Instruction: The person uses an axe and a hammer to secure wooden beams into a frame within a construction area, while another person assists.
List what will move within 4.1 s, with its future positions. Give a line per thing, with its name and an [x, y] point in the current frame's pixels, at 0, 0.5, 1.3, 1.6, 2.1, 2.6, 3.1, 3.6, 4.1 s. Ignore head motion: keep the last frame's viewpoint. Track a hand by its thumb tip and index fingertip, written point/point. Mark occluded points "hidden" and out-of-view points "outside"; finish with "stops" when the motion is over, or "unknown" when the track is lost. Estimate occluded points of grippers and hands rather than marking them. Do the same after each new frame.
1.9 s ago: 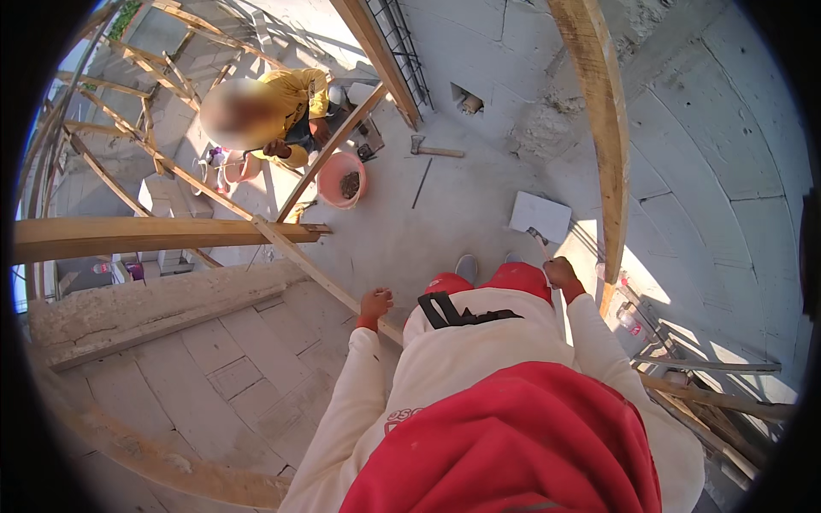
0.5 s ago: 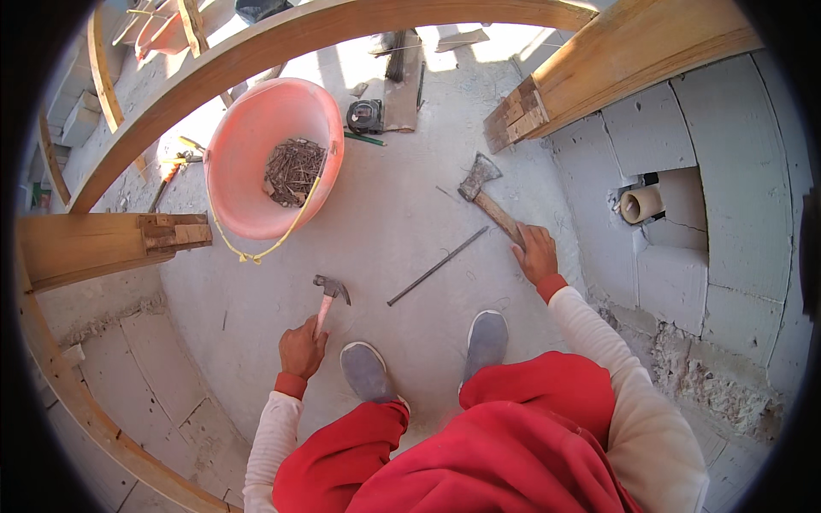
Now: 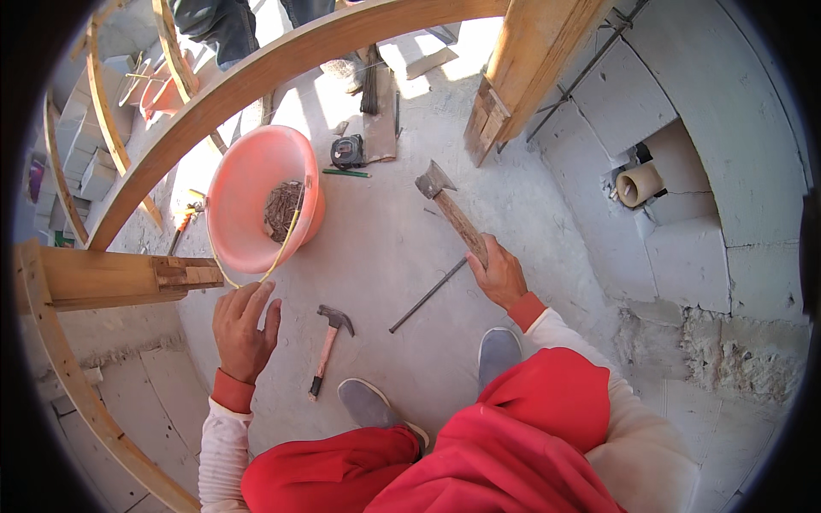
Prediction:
axe with wooden handle: [454, 214] [466, 185] [449, 163] [459, 155] [451, 155] [451, 162] [459, 164] [497, 223] [520, 205]
left hand: [273, 303]/[270, 284] [204, 80]/[198, 75] [207, 81]/[202, 89] [210, 72]/[208, 80] [207, 79]/[201, 83] [205, 83]/[200, 85] [206, 77]/[203, 83] [180, 89]/[176, 93] [171, 87]/[165, 99]
right hand: [471, 256]/[481, 237] [473, 216]/[488, 209] [455, 201]/[472, 195] [464, 187]/[479, 184] [455, 192]/[472, 188] [457, 199]/[474, 196] [464, 195]/[480, 193] [493, 263]/[497, 265] [515, 229]/[506, 239]

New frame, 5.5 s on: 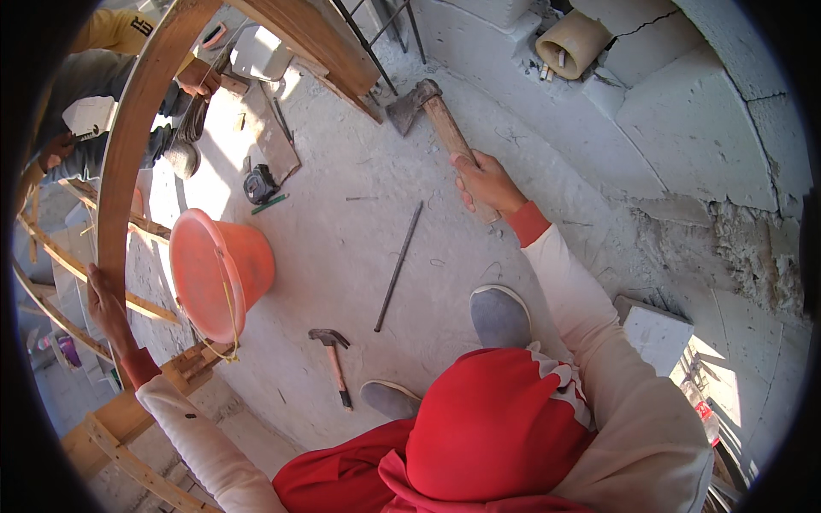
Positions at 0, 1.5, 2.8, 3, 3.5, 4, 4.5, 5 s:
axe with wooden handle: [448, 133] [354, 138] [330, 147] [352, 123] [336, 153] [365, 143] [379, 142] [357, 145]
left hand: [91, 268]/[96, 263] [118, 222]/[108, 225] stops
right hand: [454, 157]/[455, 170] [391, 173]/[396, 158] [373, 171]/[375, 159] [384, 158]/[389, 144] [379, 181]/[384, 165] [404, 177]/[409, 161] [416, 173]/[421, 158] [396, 180]/[402, 165]

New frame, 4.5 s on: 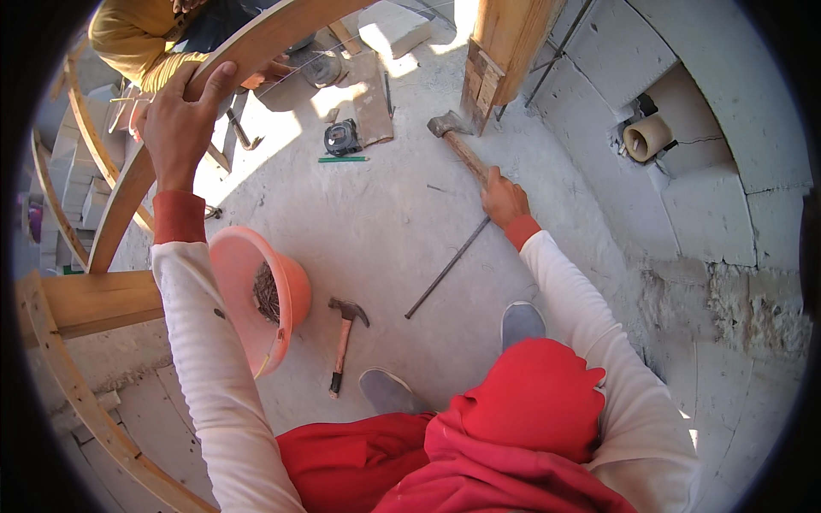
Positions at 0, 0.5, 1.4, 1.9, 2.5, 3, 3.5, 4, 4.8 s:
axe with wooden handle: [464, 151] [447, 145] [455, 139] [451, 129] [463, 149] [456, 156] [470, 160] [538, 170] [530, 159]
left hand: [234, 67]/[200, 74] [226, 71]/[196, 77] [225, 72]/[193, 73] [230, 68]/[196, 71] [228, 70]/[189, 67] [224, 72]/[188, 72] [227, 69]/[193, 70] [205, 80]/[176, 81] [195, 80]/[179, 93]
right hand: [485, 190]/[494, 179] [468, 188]/[478, 178] [468, 178]/[479, 167] [471, 177]/[481, 166] [481, 188]/[492, 178] [480, 197]/[491, 185] [497, 198]/[506, 186] [535, 210]/[538, 203] [529, 183]/[533, 187]

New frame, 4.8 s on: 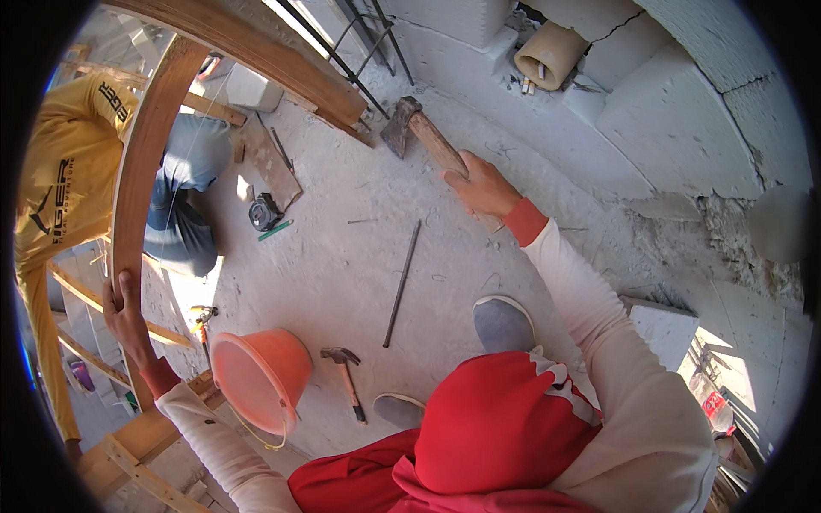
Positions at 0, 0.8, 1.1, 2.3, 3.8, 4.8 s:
axe with wooden handle: [436, 145] [426, 138] [430, 138] [421, 138] [430, 163] [354, 170]
left hand: [120, 270]/[121, 274] [119, 268]/[120, 273] [120, 267]/[118, 269] [118, 268]/[118, 276] [118, 273]/[118, 274] [131, 257]/[113, 263]
right hand: [443, 174]/[456, 171] [439, 168]/[453, 163] [441, 167]/[455, 160] [435, 167]/[450, 160] [453, 206]/[461, 186] [392, 195]/[395, 182]

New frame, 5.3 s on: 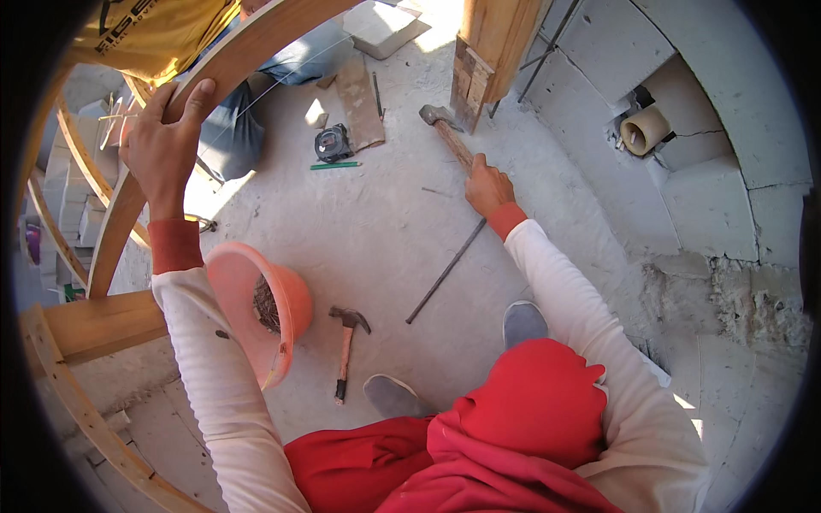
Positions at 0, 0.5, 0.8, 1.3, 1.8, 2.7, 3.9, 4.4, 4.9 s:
axe with wooden handle: [452, 139] [432, 137] [444, 125] [422, 139] [449, 129] [424, 129] [448, 153] [467, 156] [455, 157]
left hand: [210, 87]/[171, 88] [208, 92]/[166, 94] [213, 83]/[176, 86] [207, 95]/[170, 97] [214, 87]/[177, 93] [212, 90]/[175, 89] [209, 93]/[173, 95] [211, 86]/[175, 85] [197, 97]/[162, 98]
right hand: [471, 179]/[480, 167] [457, 179]/[465, 167] [461, 168]/[471, 156] [449, 175]/[457, 165] [451, 168]/[460, 158] [444, 167]/[454, 155] [472, 189]/[477, 173] [487, 189]/[493, 176] [482, 192]/[486, 182]

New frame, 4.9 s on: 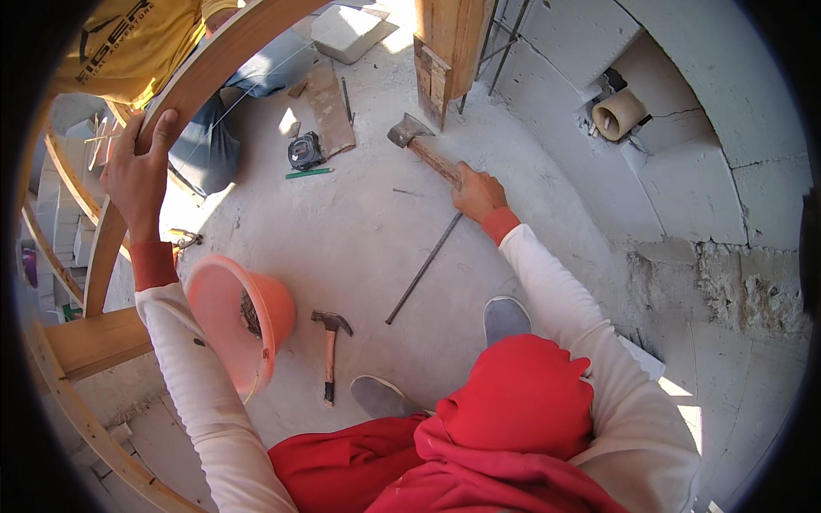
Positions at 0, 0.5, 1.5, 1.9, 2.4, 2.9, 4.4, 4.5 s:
axe with wooden handle: [430, 155] [483, 186] [493, 152] [491, 166] [518, 193] [549, 233] [549, 241] [549, 241]
long steel chisel rod: [423, 268] [423, 268] [423, 268] [423, 268] [423, 268] [431, 249] [475, 145] [475, 147]
left hand: [170, 118]/[140, 120] [150, 123]/[141, 133] [134, 125]/[130, 138] [123, 138]/[122, 151] [415, 243]/[392, 238] [435, 245]/[425, 246] [461, 126]/[466, 128] [461, 126]/[466, 129]
right hand: [459, 189]/[463, 178] [490, 221]/[498, 218] [490, 175]/[494, 176] [494, 189]/[500, 188] [515, 207]/[511, 215] [545, 246]/[542, 252] [552, 260]/[541, 261] [551, 260]/[540, 262]

